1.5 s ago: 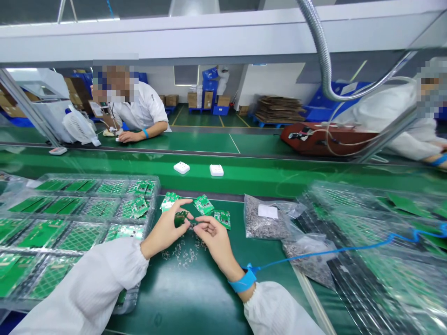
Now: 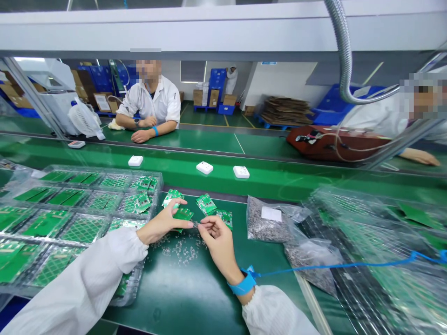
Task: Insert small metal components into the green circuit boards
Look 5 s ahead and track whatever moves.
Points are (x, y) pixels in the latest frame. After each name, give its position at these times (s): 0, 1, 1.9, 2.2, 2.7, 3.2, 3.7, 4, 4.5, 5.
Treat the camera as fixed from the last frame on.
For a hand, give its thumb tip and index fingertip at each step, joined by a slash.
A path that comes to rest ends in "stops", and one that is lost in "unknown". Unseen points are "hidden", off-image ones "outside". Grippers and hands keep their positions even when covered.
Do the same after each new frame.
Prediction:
small green circuit board: (184, 217) (195, 223) (193, 227) (194, 224) (194, 226) (196, 229) (194, 228) (194, 222) (187, 220) (188, 222)
left hand: (193, 225)/(187, 204) (199, 233)/(208, 220) (195, 237)/(203, 217) (198, 236)/(207, 221) (198, 237)/(208, 221) (197, 237)/(205, 215) (189, 234)/(206, 217) (191, 228)/(206, 215) (198, 223)/(198, 221) (199, 225)/(200, 224)
right hand: (199, 224)/(201, 223) (204, 220)/(208, 223) (201, 221)/(206, 224) (200, 221)/(206, 224) (202, 221)/(208, 223) (202, 223)/(206, 224) (202, 223)/(206, 223) (200, 219)/(205, 221) (229, 225)/(227, 225) (210, 235)/(211, 237)

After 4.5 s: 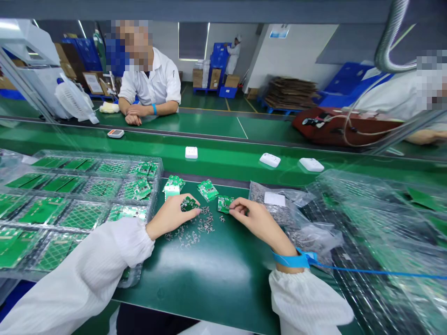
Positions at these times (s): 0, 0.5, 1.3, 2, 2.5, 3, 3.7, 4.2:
right hand: (231, 209)/(230, 210) (212, 219)/(213, 221) (228, 206)/(224, 207) (215, 207)/(208, 207) (206, 211)/(199, 211) (206, 210)/(198, 207) (208, 213)/(201, 204) (204, 214)/(199, 205)

